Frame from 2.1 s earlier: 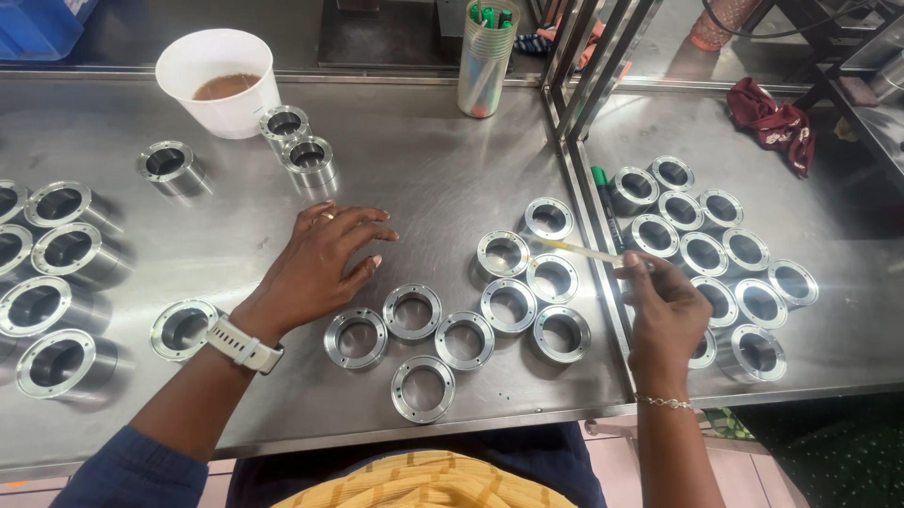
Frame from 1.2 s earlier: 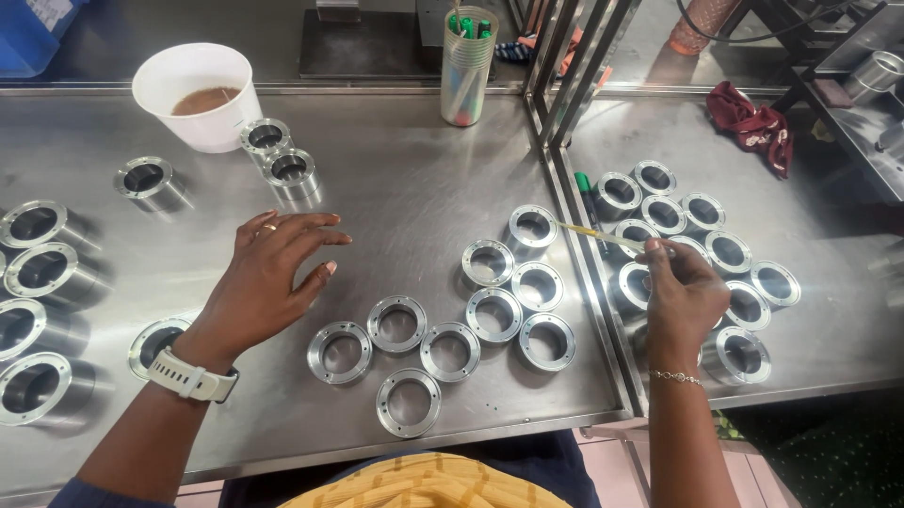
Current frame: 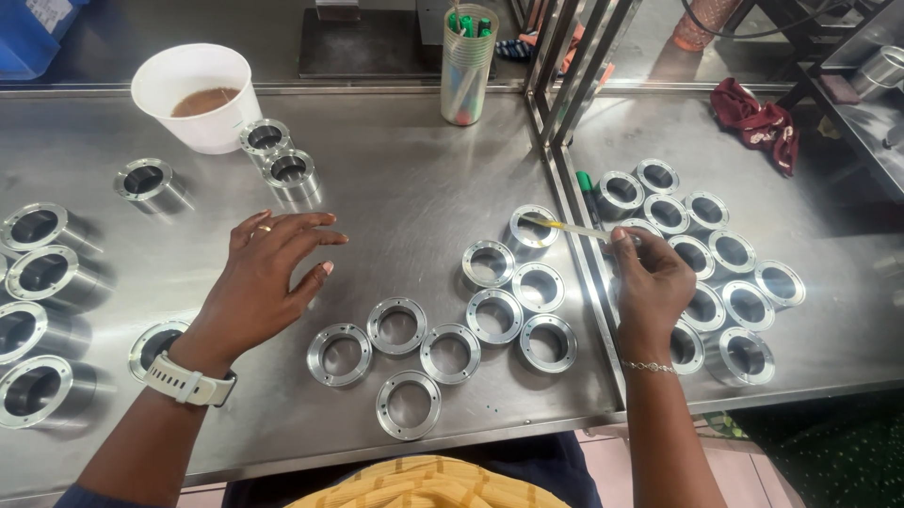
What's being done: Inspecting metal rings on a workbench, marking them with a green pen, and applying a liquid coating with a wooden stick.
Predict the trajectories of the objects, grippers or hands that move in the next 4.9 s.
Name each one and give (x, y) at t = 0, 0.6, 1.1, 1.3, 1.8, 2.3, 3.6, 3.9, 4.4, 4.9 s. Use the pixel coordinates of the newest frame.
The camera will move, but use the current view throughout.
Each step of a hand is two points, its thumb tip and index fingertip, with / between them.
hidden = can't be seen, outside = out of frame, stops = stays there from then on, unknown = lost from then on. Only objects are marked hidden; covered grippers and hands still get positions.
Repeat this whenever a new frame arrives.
thin wooden stick: (576, 229) (586, 278) (621, 286) (622, 286) (614, 306) (610, 308) (554, 320) (553, 320) (596, 320) (647, 302)
left hand: (326, 272)/(340, 243) (458, 280)/(471, 252) (471, 280)/(488, 249) (471, 278)/(485, 249) (469, 276)/(485, 246) (465, 275)/(480, 246) (454, 278)/(467, 246) (453, 279)/(465, 248) (456, 281)/(469, 248) (497, 312)/(538, 269)
right hand: (619, 233)/(621, 229) (641, 284)/(642, 275) (671, 289)/(672, 286) (676, 290)/(676, 286) (671, 311)/(671, 304) (666, 312)/(668, 305) (609, 319)/(608, 311) (606, 319)/(605, 311) (644, 320)/(647, 312) (707, 316)/(706, 310)

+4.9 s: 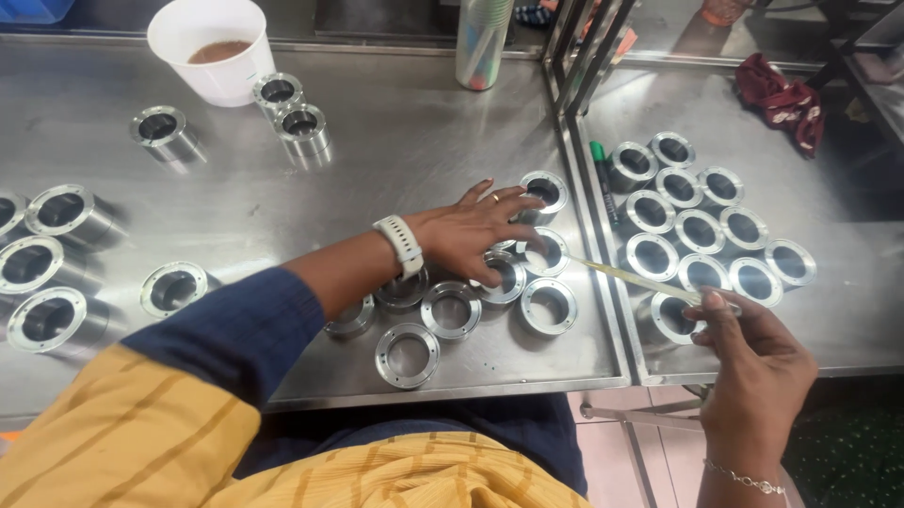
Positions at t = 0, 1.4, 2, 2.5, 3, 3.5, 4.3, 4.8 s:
thin wooden stick: (647, 282) (625, 300) (640, 301) (654, 331) (625, 323) (608, 316) (650, 222) (614, 237)
steel ring: (542, 193) (172, 214) (155, 208) (138, 191) stops
steel ring: hidden (131, 188) (118, 184) (90, 168) stops
steel ring: (542, 253) (156, 267) (144, 260) (124, 247) stops
steel ring: (499, 278) (115, 242) (97, 231) (77, 219) stops
steel ring: (548, 306) (548, 306) (548, 306) (548, 306) (548, 306) (548, 306) (519, 268) (291, 189)
left hand: (494, 285)/(539, 245) (151, 267)/(163, 228) (145, 247)/(154, 211) (320, 241)/(334, 200) (386, 254)/(402, 224) (387, 262)/(407, 233) (516, 296)/(538, 269) (314, 209)/(313, 186)
right hand: (706, 298)/(706, 293) (682, 305)/(683, 301) (689, 308)/(688, 305) (712, 340)/(713, 335) (685, 331)/(685, 323) (662, 323)/(667, 314) (748, 229)/(736, 232) unknown

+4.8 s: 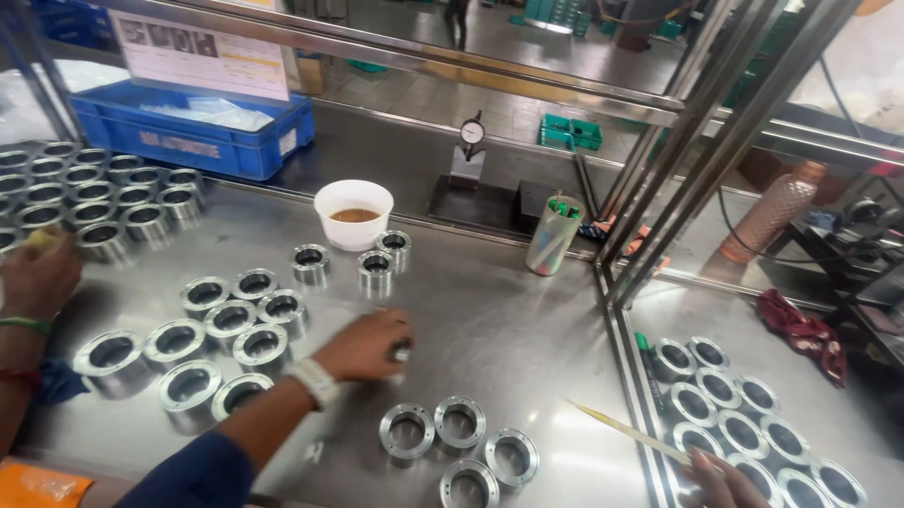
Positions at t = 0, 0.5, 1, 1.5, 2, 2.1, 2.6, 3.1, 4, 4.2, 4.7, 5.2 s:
thin wooden stick: (651, 444) (604, 456) (586, 475) (582, 476) (558, 485) (558, 486) outside outside (569, 410) (558, 398) (558, 401) (545, 421)
steel ring: (395, 350) (300, 357) stops
steel ring: (511, 457) (511, 457) (511, 457) (511, 457) (511, 457) (511, 457) (511, 457) (511, 457) (509, 369) (505, 353) stops
steel ring: (459, 422) (459, 422) (459, 422) (459, 422) (459, 422) (459, 422) (459, 422) (459, 422) (469, 367) (468, 356) stops
steel ring: (407, 430) (407, 430) (407, 430) (407, 430) (407, 430) (407, 430) (407, 430) (407, 430) (419, 356) (418, 350) (413, 348) (418, 356)
steel ring: (469, 488) (469, 488) (469, 488) (469, 488) (469, 488) (469, 488) (469, 488) (469, 488) (487, 404) (488, 396) stops
left hand: (401, 368)/(404, 349) (393, 401)/(404, 378) (442, 438)/(453, 414) (433, 429)/(444, 405) (433, 431)/(445, 407) (434, 432)/(445, 408) (433, 428)/(445, 404) (433, 433)/(444, 407) (491, 398)/(501, 366) (489, 389)/(500, 357) (477, 401)/(485, 350) (400, 396)/(407, 354)

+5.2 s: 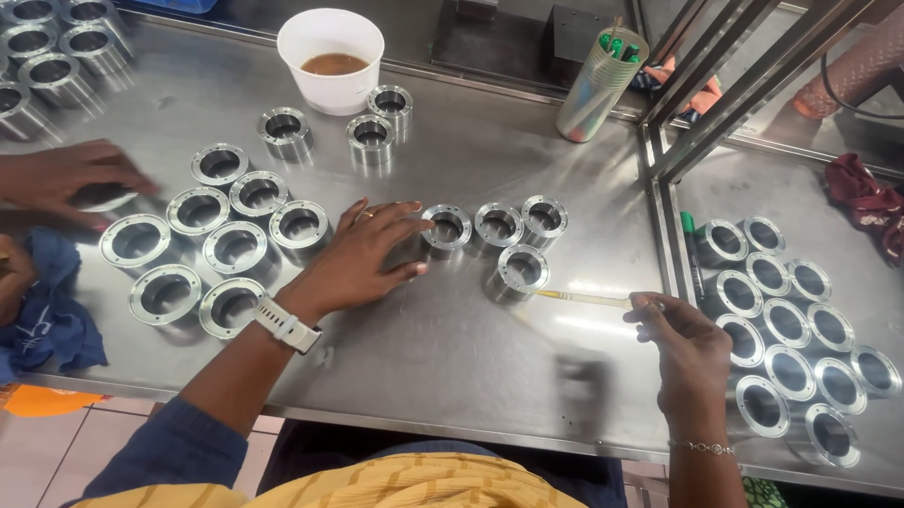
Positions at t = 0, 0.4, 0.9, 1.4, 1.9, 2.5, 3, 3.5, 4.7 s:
thin wooden stick: (590, 298) (588, 296) (571, 262) (576, 260) (578, 237) (550, 209) (553, 227) (549, 238) (502, 235)
left hand: (423, 272)/(429, 223) (412, 280)/(416, 235) (407, 281)/(411, 234) (404, 278)/(407, 234) (396, 277)/(397, 231) (389, 277)/(391, 232) (383, 276)/(385, 231) (384, 276)/(386, 230) (376, 279)/(376, 236)
right hand: (639, 303)/(638, 297) (636, 302)/(638, 298) (618, 264)/(620, 262) (621, 261)/(625, 260) (624, 239)/(625, 239) (598, 206)/(600, 204) (598, 222)/(600, 220) (592, 235)/(595, 235) (550, 227)/(550, 224)

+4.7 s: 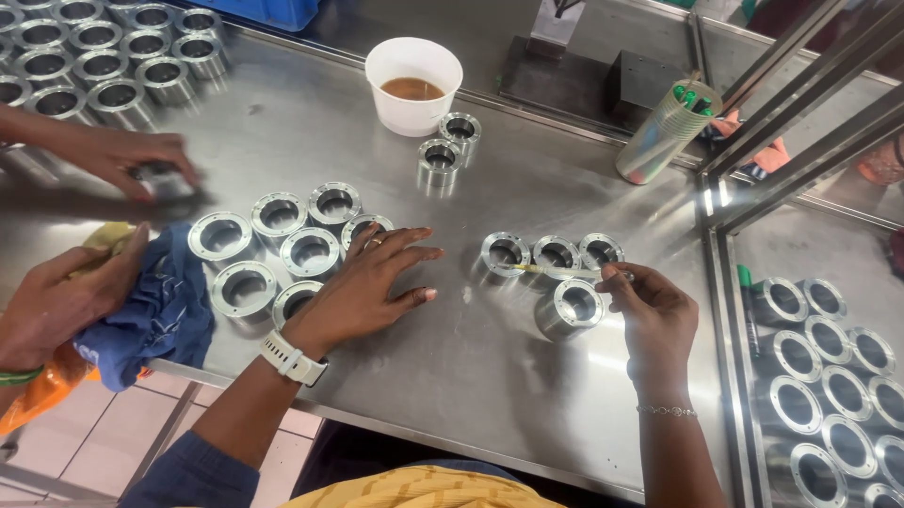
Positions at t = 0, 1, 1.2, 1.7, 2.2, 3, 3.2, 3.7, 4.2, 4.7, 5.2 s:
thin wooden stick: (558, 271) (548, 239) (550, 240) (640, 241) (711, 286) (501, 74) (433, 45) (410, 48) (410, 48) hidden hidden
steel ring: (600, 254) (600, 254) (600, 254) (600, 254) (589, 245) (422, 231) (372, 219) (301, 173) (301, 173) hidden hidden
steel ring: (555, 257) (555, 257) (555, 257) (555, 257) (490, 248) (379, 232) (323, 214) (242, 184) (242, 184) hidden hidden
steel ring: (504, 255) (504, 255) (504, 255) (504, 255) (483, 238) hidden hidden hidden hidden hidden hidden
steel ring: (575, 305) (575, 305) (575, 305) (575, 305) (561, 296) (398, 276) (351, 264) (293, 215) (293, 215) hidden hidden
steel ring: (459, 135) (459, 135) (459, 135) (459, 135) (459, 135) (459, 135) (459, 135) (449, 114) (372, 132) (341, 128) hidden
steel ring: (438, 164) (438, 164) (438, 164) (438, 164) (438, 164) (438, 164) (438, 164) (438, 164) (371, 171) (348, 170) hidden
left hand: (433, 298)/(437, 256) (428, 295)/(431, 251) (424, 294)/(429, 252) (487, 298)/(497, 252) (563, 293)/(579, 254) (389, 272)/(407, 231) (345, 260)/(359, 218) (302, 276)/(295, 214) (295, 283)/(287, 241) (225, 198)/(216, 167) (596, 323)/(613, 303)
right hand: (609, 270)/(608, 267) (594, 236)/(596, 235) (594, 238)/(594, 237) (682, 269)/(681, 263) (758, 330)/(748, 325) (537, 96)/(532, 95) (460, 66)/(462, 59) (436, 114)/(470, 95) (355, 173)/(395, 132) (417, 226)/(433, 172) (832, 488)/(895, 471)

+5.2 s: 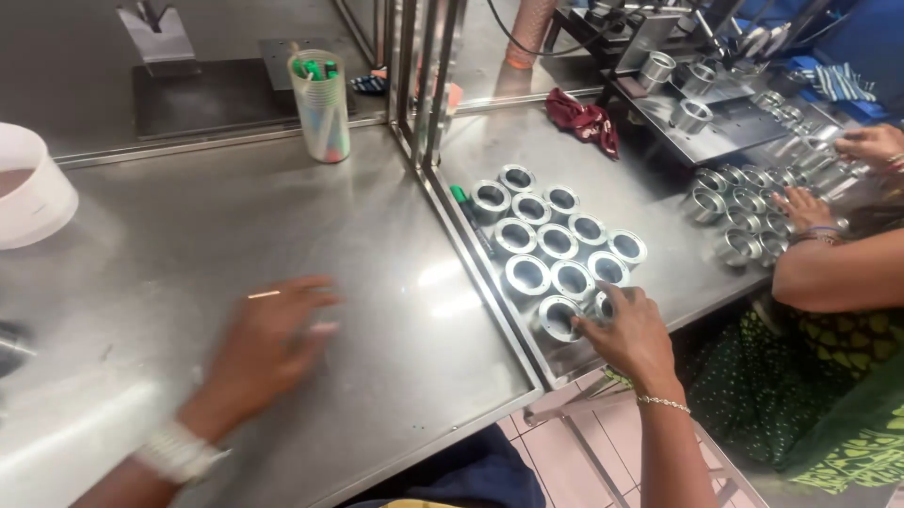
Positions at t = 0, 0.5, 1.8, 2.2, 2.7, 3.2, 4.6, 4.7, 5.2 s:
steel ring: (517, 178) (517, 178) (517, 178) (517, 178) (525, 171) (549, 189) (335, 258) stops
steel ring: (490, 198) (490, 198) (490, 198) (491, 191) (479, 191) (492, 205) (264, 257) stops
steel ring: (561, 199) (561, 199) (561, 199) (561, 199) (561, 199) (561, 199) (561, 199) (561, 199) (482, 235)
steel ring: (530, 209) (530, 209) (530, 209) (538, 212) (530, 214) (539, 230) (304, 293) stops
steel ring: (514, 236) (526, 218) (220, 337) hidden hidden hidden hidden hidden (172, 355)
steel ring: (588, 229) (588, 229) (588, 229) (597, 227) (577, 230) (582, 249) (372, 329) stops
steel ring: (557, 241) (557, 241) (557, 241) (566, 242) (586, 267) (599, 288) (348, 386) stops
steel ring: (627, 247) (627, 247) (627, 247) (645, 245) (632, 240) (626, 246) (438, 340) (421, 349) (421, 349)
steel ring: (607, 270) (607, 270) (607, 270) (619, 273) (636, 278) (654, 283) (405, 409) stops
steel ring: (572, 279) (583, 266) (291, 324) (291, 324) (291, 324) (291, 324) (291, 324) (291, 324) hidden
steel ring: (527, 274) (533, 268) (244, 395) (209, 348) stops
steel ring: (607, 305) (620, 296) (322, 334) stops
steel ring: (559, 317) (572, 312) (282, 405) stops
left hand: (325, 330)/(330, 302) (523, 257)/(539, 233) (270, 365)/(258, 335) (534, 225)/(534, 189) (530, 205)/(552, 174) (542, 219)/(571, 192) (302, 292)/(338, 258) (305, 296)/(338, 266) (308, 312)/(321, 271)
right hand: (575, 323)/(601, 283) (575, 309)/(586, 282) (444, 291)/(433, 268) (575, 240)/(621, 225) (588, 266)/(596, 230) (602, 282)/(595, 258) (435, 361)/(401, 330) (503, 282)/(484, 248) (488, 254)/(494, 242)

